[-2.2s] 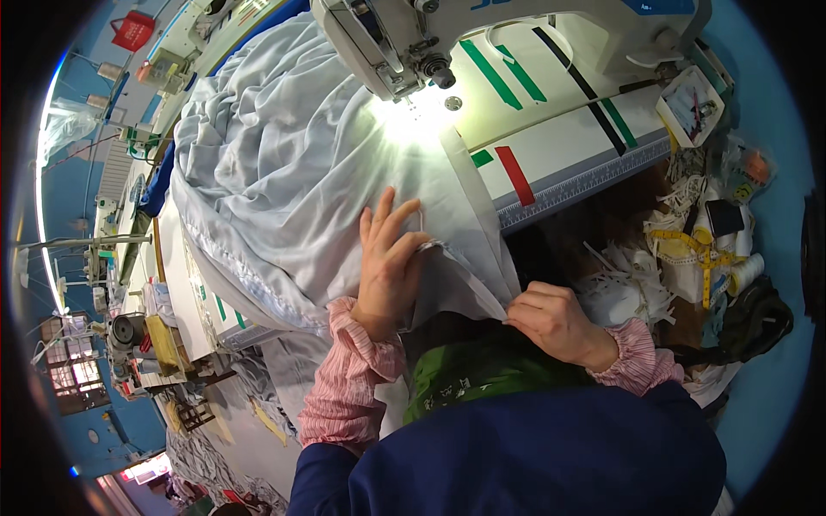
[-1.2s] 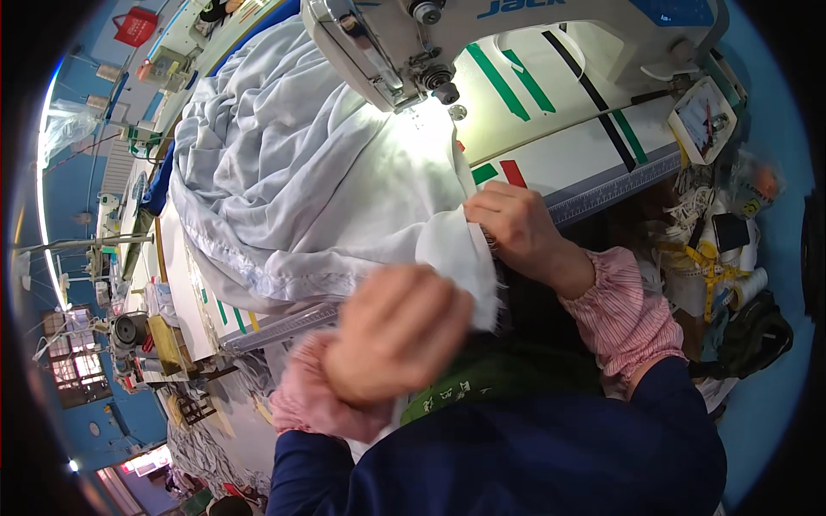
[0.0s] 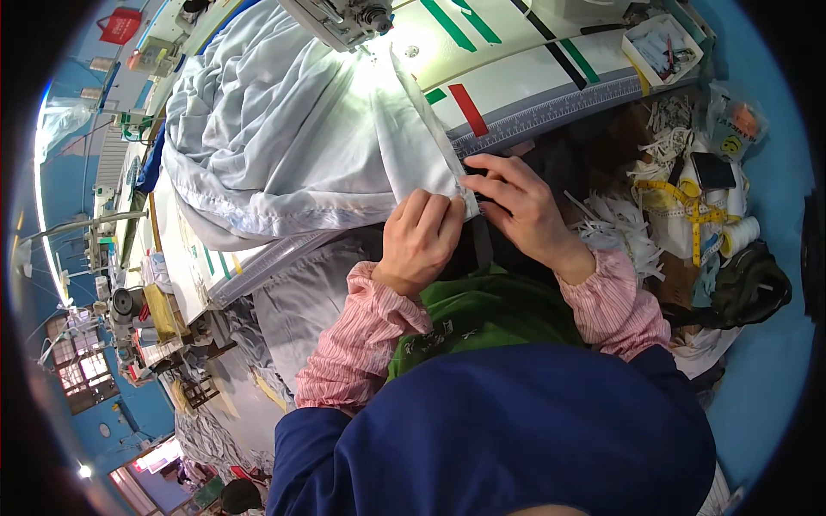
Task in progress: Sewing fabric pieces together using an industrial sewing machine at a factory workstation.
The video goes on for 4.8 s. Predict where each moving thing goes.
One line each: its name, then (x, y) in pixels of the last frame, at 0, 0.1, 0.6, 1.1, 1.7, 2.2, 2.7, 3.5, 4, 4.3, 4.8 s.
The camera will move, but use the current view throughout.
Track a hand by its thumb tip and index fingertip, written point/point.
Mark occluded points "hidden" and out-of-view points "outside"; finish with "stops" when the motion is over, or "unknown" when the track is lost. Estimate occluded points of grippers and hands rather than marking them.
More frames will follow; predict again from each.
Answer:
large pale blue-grey fabric: (303, 129) (300, 129) (290, 131) (299, 131) (279, 153) (272, 137) (296, 165) (301, 182) (288, 184) (290, 170) (295, 142)
left hand: (448, 222)/(455, 204) (449, 222)/(456, 203) (443, 223)/(437, 207) (224, 225)/(214, 218) (267, 238)/(265, 215) (217, 245)/(214, 237) (279, 291)/(279, 282) (303, 273)/(307, 258) (243, 322)/(244, 316) (266, 320)/(265, 315) (280, 290)/(279, 283)
right hand: (486, 201)/(470, 182) (479, 198)/(457, 183) (486, 209)/(470, 199) (470, 219)/(451, 208) (483, 204)/(472, 194) (477, 208)/(462, 199) (483, 211)/(466, 203) (492, 201)/(475, 192) (488, 206)/(470, 198) (476, 219)/(462, 211) (466, 197)/(455, 183)

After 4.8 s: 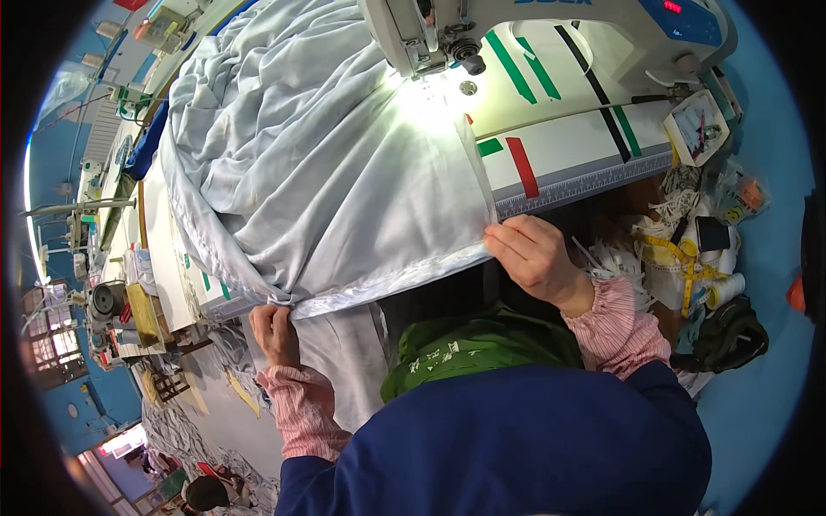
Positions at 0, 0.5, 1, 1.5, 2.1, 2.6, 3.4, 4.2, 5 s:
large pale blue-grey fabric: (320, 161) (307, 143) (300, 156) (299, 158) (304, 146) (301, 140) (295, 136) (288, 133) (299, 154)
left hand: (282, 314)/(283, 308) (260, 269)/(260, 259) (263, 281)/(265, 265) (255, 278)/(256, 267) (265, 290)/(267, 274) (262, 286)/(265, 268) (321, 212)/(332, 191) (412, 97)/(406, 94) (438, 170)/(438, 127)
right hand: (501, 252)/(494, 238) (483, 188)/(477, 181) (478, 208)/(469, 181) (482, 196)/(468, 185) (476, 213)/(471, 196) (475, 212)/(471, 197) (474, 207)/(468, 193) (481, 203)/(475, 195) (490, 296)/(483, 289)

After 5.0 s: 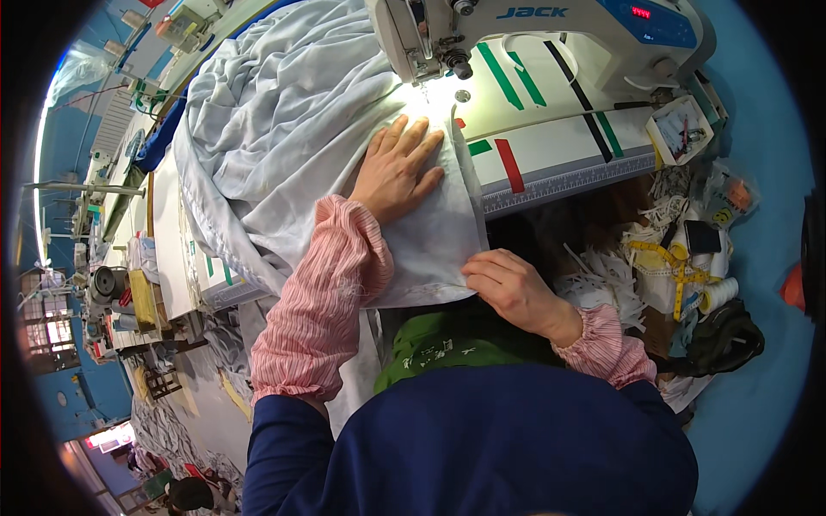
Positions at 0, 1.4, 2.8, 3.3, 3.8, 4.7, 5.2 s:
large pale blue-grey fabric: (310, 148) (323, 151) (324, 136) (329, 137) (335, 132) (331, 147) (286, 145)
left hand: (434, 170)/(436, 132) (434, 150)/(432, 113) (433, 151)/(433, 122) (427, 145)/(428, 119) (408, 218)/(425, 173) (452, 294)/(463, 247) (416, 145)/(409, 113)
right hand: (480, 289)/(473, 281) (483, 271)/(478, 259) (485, 250)/(476, 235) (489, 253)/(480, 235) (667, 163)/(673, 152) (660, 139)/(663, 131) (672, 139)/(674, 134)

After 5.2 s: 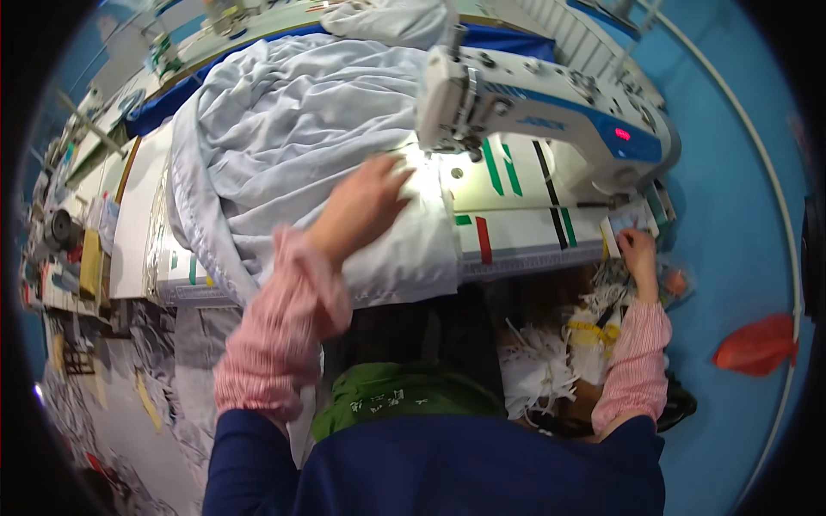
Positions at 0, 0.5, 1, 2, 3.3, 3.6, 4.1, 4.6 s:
large pale blue-grey fabric: (303, 168) (285, 148) (285, 147) (315, 188) stops
small white label: hidden (629, 270) (426, 284) (451, 351) (464, 341) (464, 340) (462, 339) (473, 316)
left hand: (412, 205)/(415, 175) (370, 99)/(358, 71) (395, 190)/(400, 183) (436, 330)/(445, 328) (441, 336)/(448, 322) (440, 335)/(446, 322) (438, 329)/(444, 320) (434, 330)/(460, 317)
right hand: (620, 235)/(623, 231) (651, 284)/(650, 281) (465, 285)/(465, 281) (451, 357)/(459, 356) (459, 347)/(464, 352) (462, 345)/(465, 351) (460, 343)/(465, 343) (463, 314)/(466, 321)

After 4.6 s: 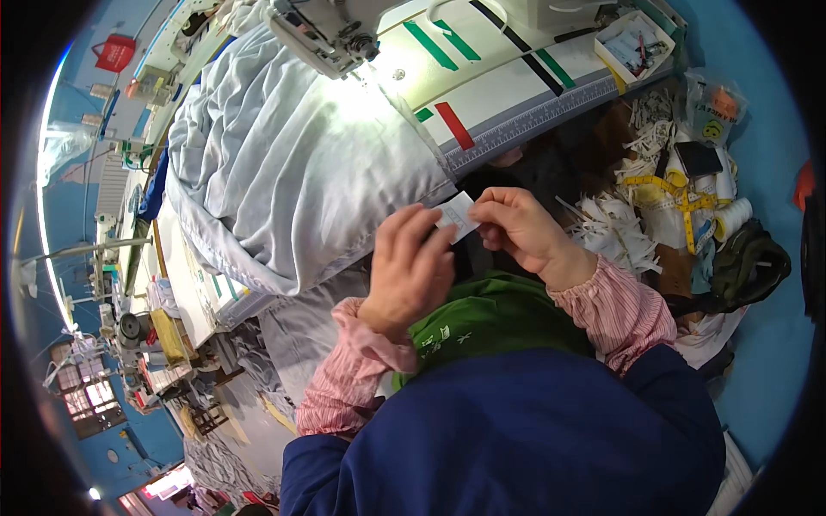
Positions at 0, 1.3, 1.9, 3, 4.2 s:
large pale blue-grey fabric: (294, 161) (280, 148) (280, 145) (290, 163) (288, 166)
small white label: (456, 217) hidden hidden (342, 86) (342, 86)
left hand: (436, 246)/(448, 223) (373, 118)/(372, 111) (368, 116)/(366, 109) (309, 272)/(299, 252) (272, 277)/(268, 266)
right hand: (465, 216)/(471, 222) (456, 196)/(444, 190) (456, 195)/(446, 189) (446, 157)/(429, 151) (443, 129)/(440, 121)

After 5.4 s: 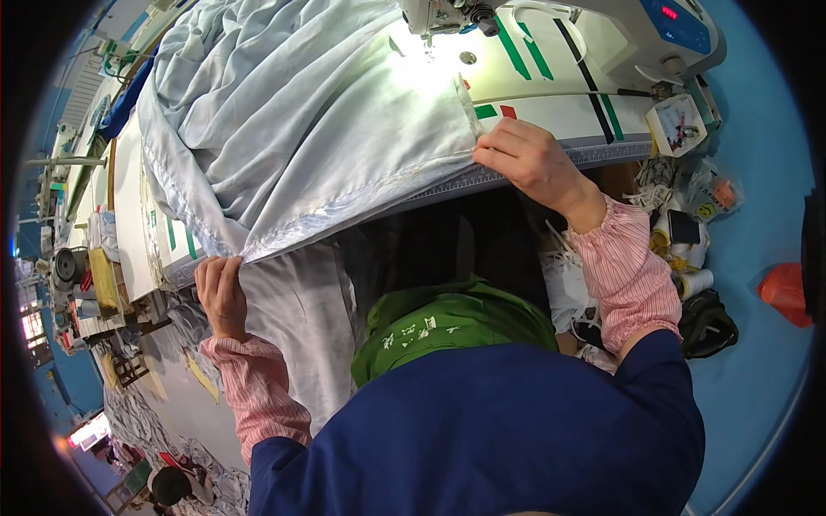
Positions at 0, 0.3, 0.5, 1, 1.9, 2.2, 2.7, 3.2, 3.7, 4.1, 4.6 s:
large pale blue-grey fabric: (299, 123) (298, 121) (300, 117) (303, 116) (298, 77) (286, 56) (280, 66) (289, 42) (289, 42) (276, 48) (270, 58)
small white label: (403, 44) (403, 44) (403, 44) (403, 44) (397, 26) hidden hidden hidden hidden (392, 24) (392, 24)
thin white ribbon strip: (570, 23) (570, 23) (570, 23) (570, 23) (570, 23) (570, 23) (531, 36) (524, 62) (475, 56) (462, 186) (454, 201)
left hand: (232, 267)/(233, 258) (232, 266)/(233, 257) (222, 270)/(223, 261) (237, 274)/(241, 261) (219, 232)/(222, 218) (210, 194)/(213, 181) (213, 202)/(211, 182) (340, 156)/(344, 109) (410, 71)/(421, 61) (392, 91)/(409, 79) (395, 90)/(408, 80)
right hand: (491, 161)/(484, 155) (489, 168)/(481, 157) (494, 168)/(487, 156) (489, 176)/(483, 168) (471, 131)/(467, 127) (458, 101)/(449, 95) (512, 48)/(517, 45) (532, 106)/(536, 103) (508, 73)/(510, 75) (499, 64)/(507, 57) (480, 143)/(486, 147)

